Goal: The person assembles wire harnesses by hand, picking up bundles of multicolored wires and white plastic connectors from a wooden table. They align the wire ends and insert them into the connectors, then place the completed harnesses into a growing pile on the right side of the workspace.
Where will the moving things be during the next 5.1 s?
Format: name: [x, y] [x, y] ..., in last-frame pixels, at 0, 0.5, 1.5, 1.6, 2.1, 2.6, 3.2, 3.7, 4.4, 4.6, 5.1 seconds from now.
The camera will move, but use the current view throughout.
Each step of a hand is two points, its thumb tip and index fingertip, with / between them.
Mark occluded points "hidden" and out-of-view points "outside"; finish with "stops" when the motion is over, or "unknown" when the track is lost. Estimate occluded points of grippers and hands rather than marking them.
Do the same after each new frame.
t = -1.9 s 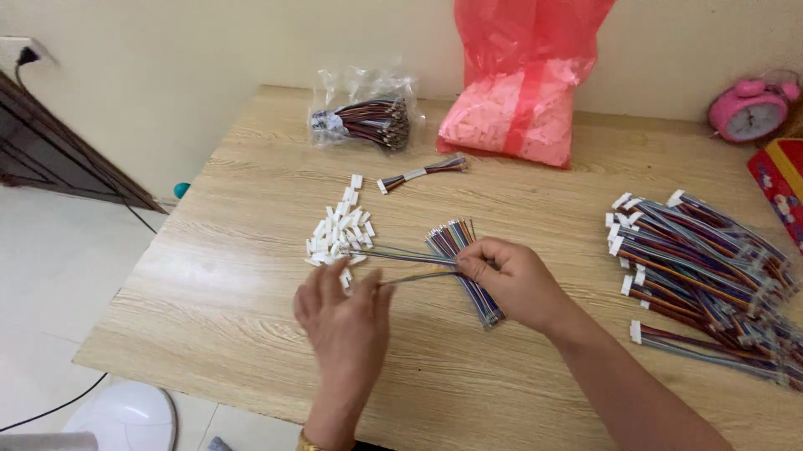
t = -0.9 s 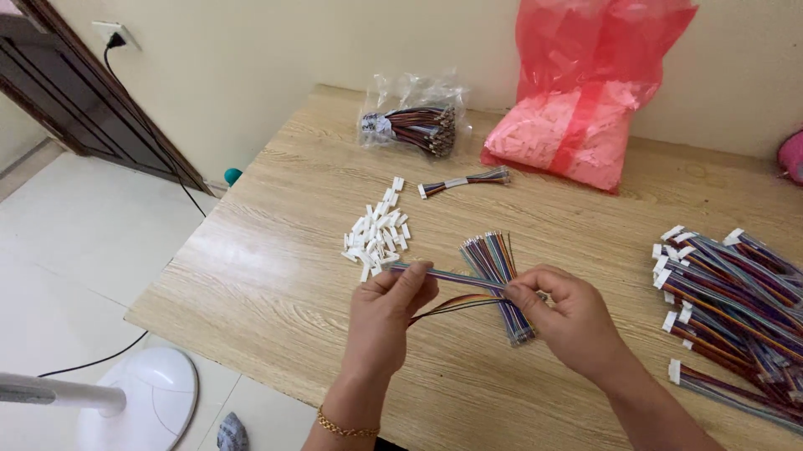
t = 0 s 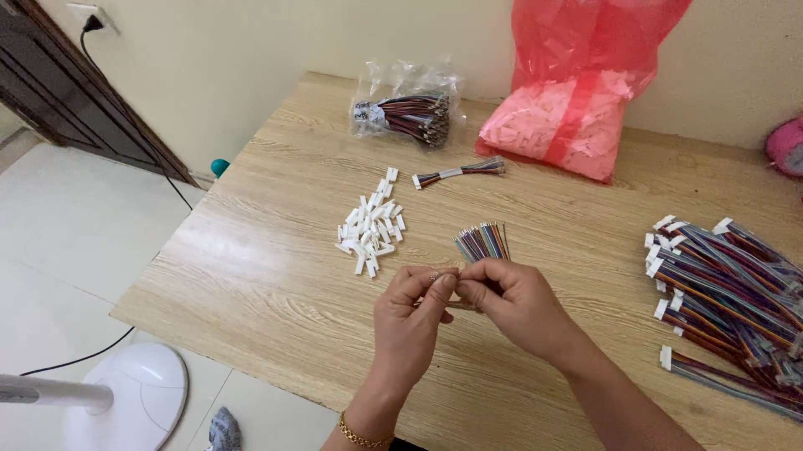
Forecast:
multicolored wire harness with white connector: [462, 293] [467, 304] [471, 302] [472, 305] [494, 318] [497, 316] [499, 319] [508, 321] stops
left hand: [449, 279]/[456, 272] [448, 277]/[454, 280] [439, 276]/[452, 278] [441, 277]/[453, 278] [441, 318]/[445, 313] [432, 302]/[446, 309] [428, 304]/[439, 314] [430, 303]/[442, 317] [432, 302]/[446, 308] stops
right hand: [463, 288]/[459, 288] [468, 284]/[464, 292] [460, 285]/[456, 285] [464, 288]/[460, 286] [477, 285]/[479, 292] [472, 309]/[477, 309] stops

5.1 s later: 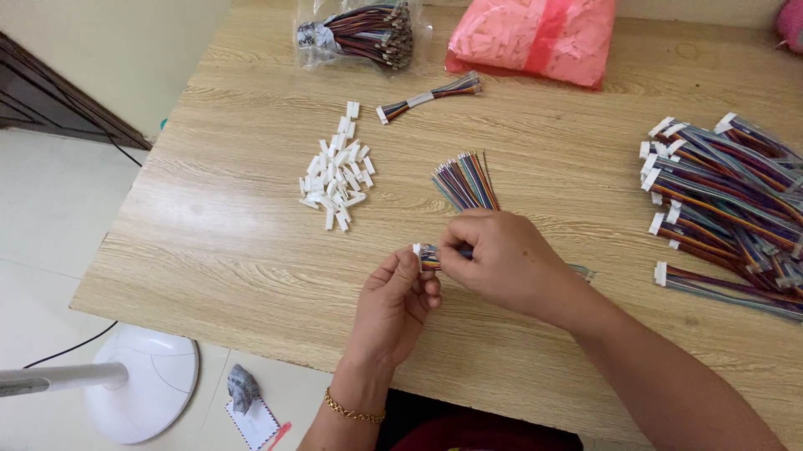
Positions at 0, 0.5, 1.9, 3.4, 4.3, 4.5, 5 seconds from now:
left hand: [404, 252]/[423, 258] [405, 253]/[419, 261] [411, 253]/[428, 249] [411, 255]/[429, 251] [415, 258]/[429, 250] stops

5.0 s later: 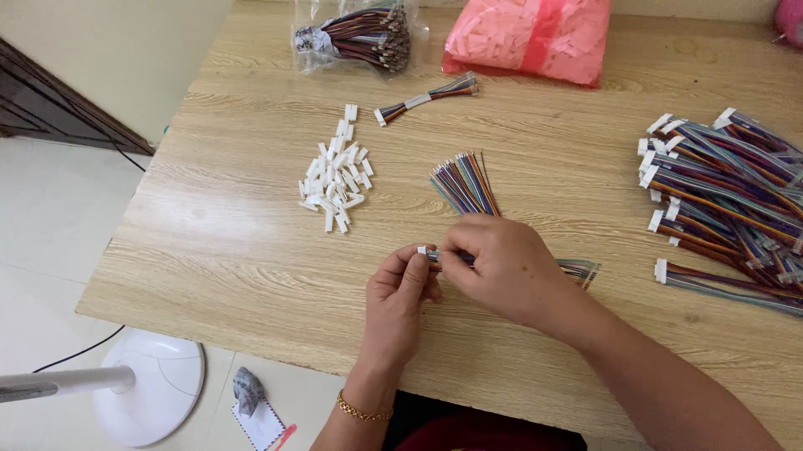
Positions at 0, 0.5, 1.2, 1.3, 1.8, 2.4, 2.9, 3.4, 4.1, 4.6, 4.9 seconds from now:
multicolored wire harness with white connector: [502, 264] [503, 259] [507, 262] [507, 262] [512, 262] [514, 266] [514, 267] [515, 270] outside [802, 205] [802, 205]
bundle of multicolored wires: hidden hidden hidden hidden hidden hidden hidden hidden hidden [495, 198] [508, 166]
left hand: [420, 257]/[432, 251] [425, 258]/[436, 251] [430, 259]/[443, 252] [427, 256]/[441, 251] [432, 259]/[444, 252] [433, 258]/[445, 252] [429, 258]/[444, 252] [432, 261]/[446, 255] [434, 273]/[437, 252] [447, 281]/[451, 261] [458, 273]/[463, 256]
right hand: [443, 258]/[454, 257] [452, 253]/[454, 247] [457, 260]/[460, 256] [456, 261]/[461, 262] [456, 258]/[459, 255] [452, 258]/[461, 258] [453, 260]/[454, 257] [450, 261]/[453, 262] [721, 168]/[745, 145] [504, 259]/[519, 234] [539, 203]/[548, 201]

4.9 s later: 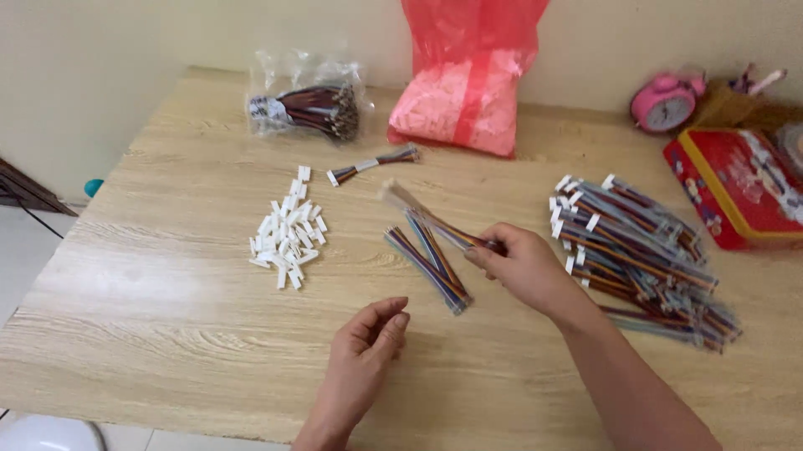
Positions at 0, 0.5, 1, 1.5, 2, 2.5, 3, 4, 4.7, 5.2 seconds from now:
bundle of multicolored wires: [442, 223] [365, 278] [355, 254] [365, 252] [358, 259] [357, 268] [403, 281] [425, 291] [429, 284] [442, 290]
left hand: [403, 320]/[406, 304] [402, 307]/[409, 288] [395, 283]/[392, 263] [392, 284]/[400, 281] [384, 282]/[395, 283] [377, 280]/[389, 288] [325, 268]/[339, 264] [380, 276]/[391, 280] [378, 282]/[386, 278] [378, 287]/[388, 290]
right hand: [469, 255]/[476, 253] [439, 302]/[413, 313] [409, 296]/[408, 297] [410, 297]/[407, 297] [410, 300]/[410, 305] [414, 302]/[414, 306] [449, 306]/[450, 315] [396, 284]/[391, 290] [397, 289]/[400, 293] [401, 302]/[414, 301]

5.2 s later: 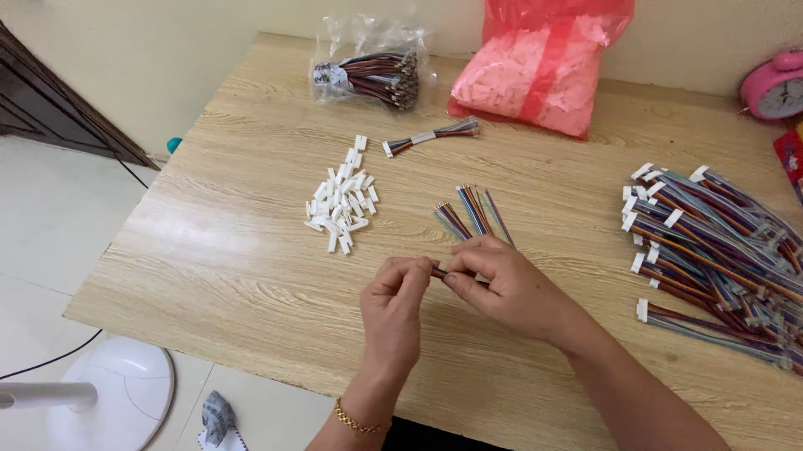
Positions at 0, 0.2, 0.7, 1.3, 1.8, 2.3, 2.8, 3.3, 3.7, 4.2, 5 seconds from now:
bundle of multicolored wires: [492, 276] [487, 280] [482, 278] [481, 277] [482, 279] [473, 278] [463, 268] [471, 267] [472, 272] [494, 257] [478, 265]
white plastic connector: hidden hidden hidden hidden hidden hidden hidden hidden [371, 248] [408, 245] hidden
left hand: [424, 266]/[434, 270] [423, 263]/[434, 264] [421, 266]/[432, 262] [412, 276]/[421, 249] [422, 284]/[431, 254] [422, 265]/[428, 270] [330, 254]/[313, 245] [331, 256]/[320, 253] [382, 256]/[376, 241] [400, 248]/[406, 229] [419, 265]/[421, 234]
right hand: [448, 284]/[461, 284] [445, 276]/[447, 282] [438, 273]/[432, 279] [445, 267]/[443, 273] [447, 269]/[445, 277] [442, 278]/[438, 280] [432, 256]/[433, 263] [437, 251]/[439, 259] [435, 259]/[436, 268] [438, 258]/[441, 266] [438, 253]/[439, 268]

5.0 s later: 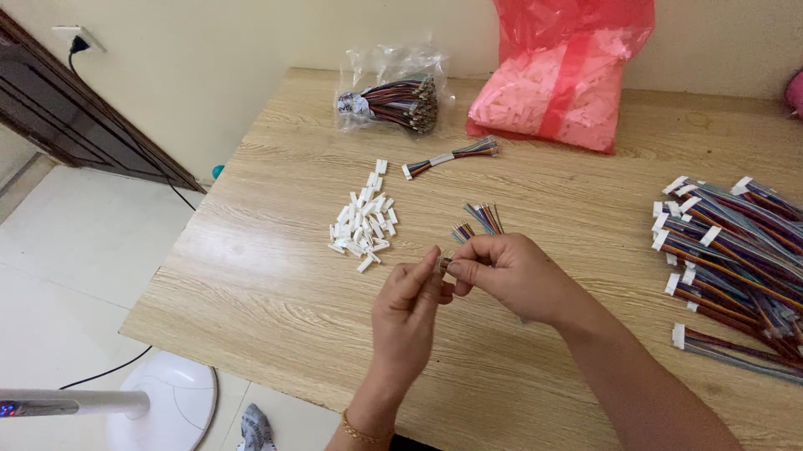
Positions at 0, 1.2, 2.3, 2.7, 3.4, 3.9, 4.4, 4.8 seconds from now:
bundle of multicolored wires: [496, 278] [515, 277] [522, 276] stops
left hand: [437, 279]/[437, 248] [418, 269]/[429, 248] [424, 275]/[430, 254] [424, 276]/[430, 255] [425, 275]/[432, 254] [424, 274]/[432, 255] [428, 280]/[431, 254] [426, 279]/[438, 278]
right hand: [455, 267]/[458, 281] [454, 282]/[459, 288] stops

